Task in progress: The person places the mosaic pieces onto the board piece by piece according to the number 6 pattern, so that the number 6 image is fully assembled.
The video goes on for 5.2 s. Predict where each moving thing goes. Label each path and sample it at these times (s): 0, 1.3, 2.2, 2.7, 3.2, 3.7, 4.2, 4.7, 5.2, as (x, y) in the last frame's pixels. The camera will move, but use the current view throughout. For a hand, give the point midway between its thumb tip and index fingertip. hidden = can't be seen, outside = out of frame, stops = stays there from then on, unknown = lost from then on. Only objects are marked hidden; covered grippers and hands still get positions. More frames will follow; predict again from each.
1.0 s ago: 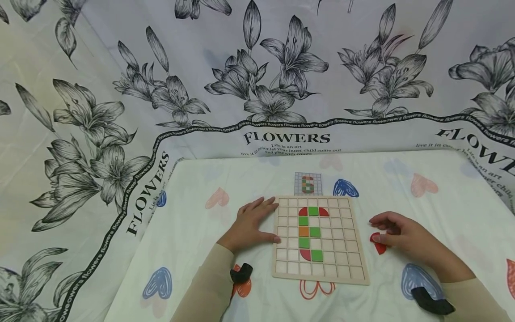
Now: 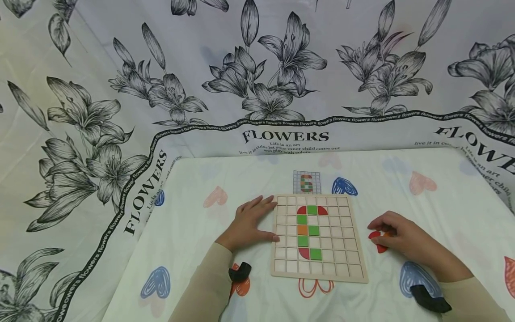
red quarter-circle mosaic tile: (374, 235) (380, 224) (380, 222) (379, 222) (375, 223) (371, 223) (366, 224) (359, 225) (350, 228)
right hand: (367, 236) (370, 228) (374, 224) (375, 222) (372, 221) (368, 220) (362, 222) (356, 224) (346, 228)

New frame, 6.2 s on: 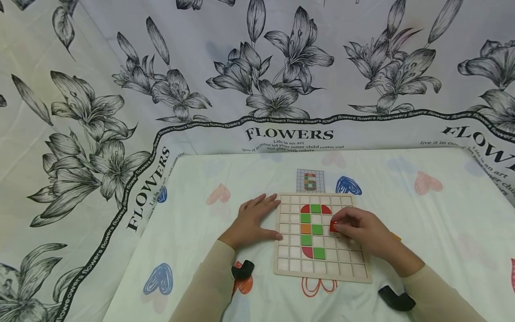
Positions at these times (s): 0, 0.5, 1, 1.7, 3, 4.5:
right hand: (329, 226) (324, 227) (324, 228) (323, 226) (331, 210) (373, 211)

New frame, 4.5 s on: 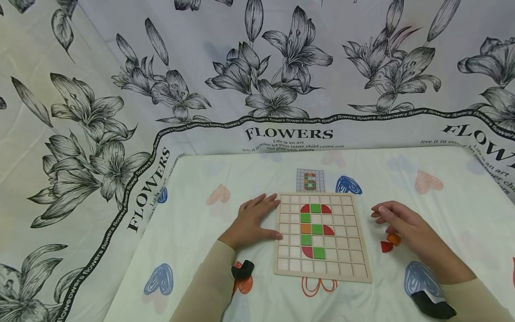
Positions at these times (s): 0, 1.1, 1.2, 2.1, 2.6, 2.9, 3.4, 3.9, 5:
orange square mosaic tile: (394, 239) (394, 239) (394, 239) (394, 237) (394, 236) (393, 234) (392, 233) (391, 228) (378, 231)
right hand: (373, 211) (386, 223) (387, 225) (389, 238) (388, 237) (387, 235) (388, 232) (389, 227) (376, 228)

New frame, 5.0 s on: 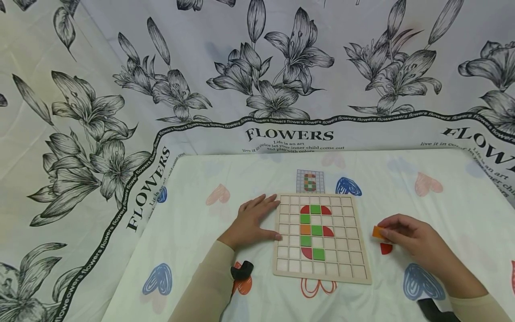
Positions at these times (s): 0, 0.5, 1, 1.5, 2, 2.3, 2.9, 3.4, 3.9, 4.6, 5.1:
orange square mosaic tile: (378, 233) (370, 236) (362, 242) (356, 244) (350, 245) (346, 244) (333, 242) stops
right hand: (376, 230) (368, 235) (361, 238) (355, 241) (348, 243) (343, 242) (329, 240) (327, 241) (327, 240) (326, 238) (331, 228)

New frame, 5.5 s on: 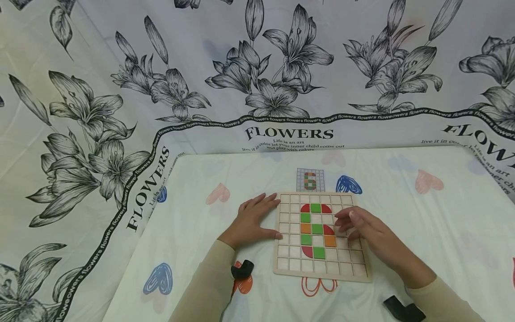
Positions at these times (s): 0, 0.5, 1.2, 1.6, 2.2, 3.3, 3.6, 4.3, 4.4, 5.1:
red quarter-circle mosaic tile: hidden hidden (387, 246) (387, 246) (387, 246) (387, 246) (387, 245) (390, 242) (390, 241) (385, 236)
right hand: (338, 217) (350, 210) (366, 213) (379, 214) (382, 220) (381, 243) (381, 248) (379, 247) (379, 247) (377, 241)

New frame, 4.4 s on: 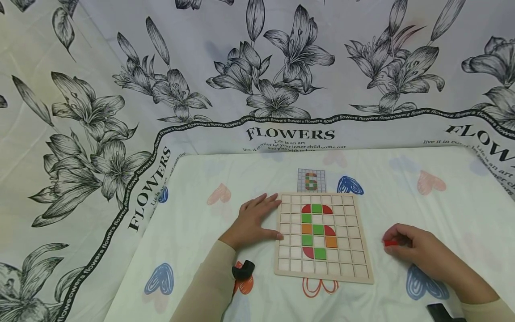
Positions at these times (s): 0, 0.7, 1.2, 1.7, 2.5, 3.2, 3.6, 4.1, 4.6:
red quarter-circle mosaic tile: (391, 242) (386, 237) (383, 237) (375, 242) (360, 249) (346, 250) (336, 250) stops
right hand: (380, 248) (379, 242) (375, 243) (368, 244) (355, 250) (342, 250) (332, 251) (328, 253) (329, 254)

